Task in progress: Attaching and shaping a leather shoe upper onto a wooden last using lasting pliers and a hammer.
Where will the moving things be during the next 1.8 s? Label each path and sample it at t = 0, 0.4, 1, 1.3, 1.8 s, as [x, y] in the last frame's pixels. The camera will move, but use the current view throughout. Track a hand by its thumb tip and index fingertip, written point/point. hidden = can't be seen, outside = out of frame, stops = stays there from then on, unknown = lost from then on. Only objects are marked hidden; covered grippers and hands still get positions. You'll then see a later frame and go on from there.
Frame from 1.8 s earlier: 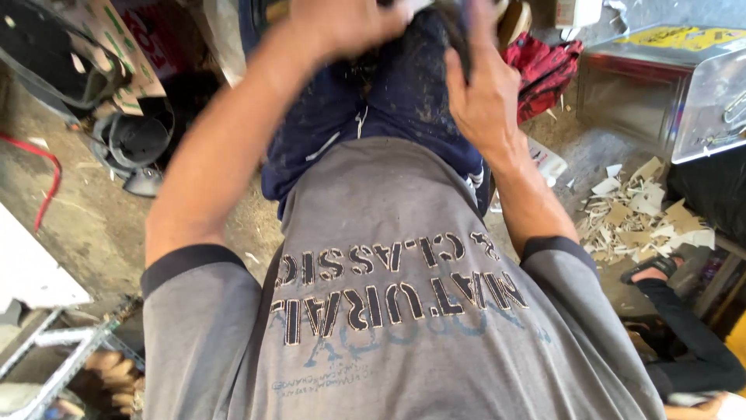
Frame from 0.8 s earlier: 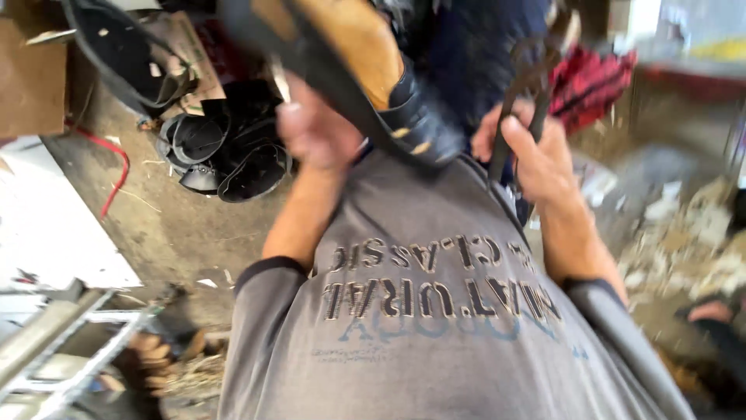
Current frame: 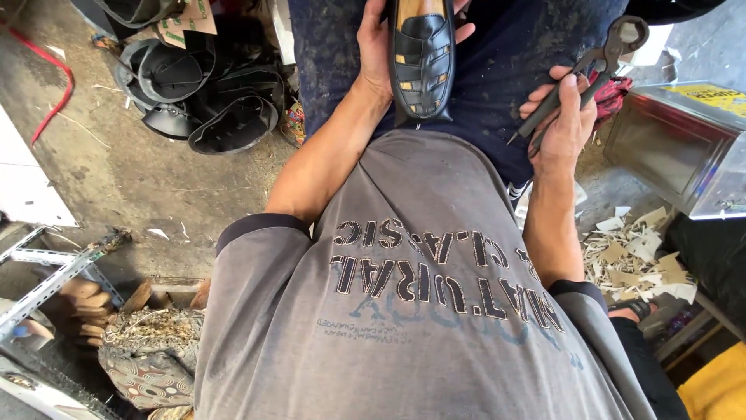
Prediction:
left hand: outside outside outside/[435, 1] [396, 1]/[435, 2] outside

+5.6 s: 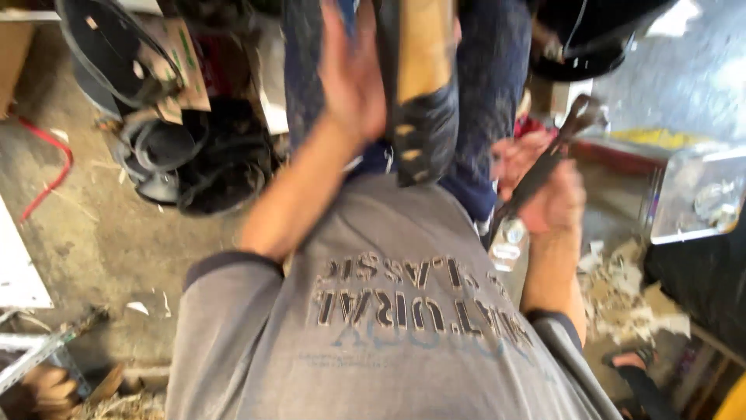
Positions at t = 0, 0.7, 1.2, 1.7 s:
metal lasting pliers: [550, 157] [498, 116] [474, 118] [479, 117]
right hand: [558, 155]/[526, 136] [496, 114]/[482, 111] [472, 115]/[460, 114] [474, 115]/[461, 115]

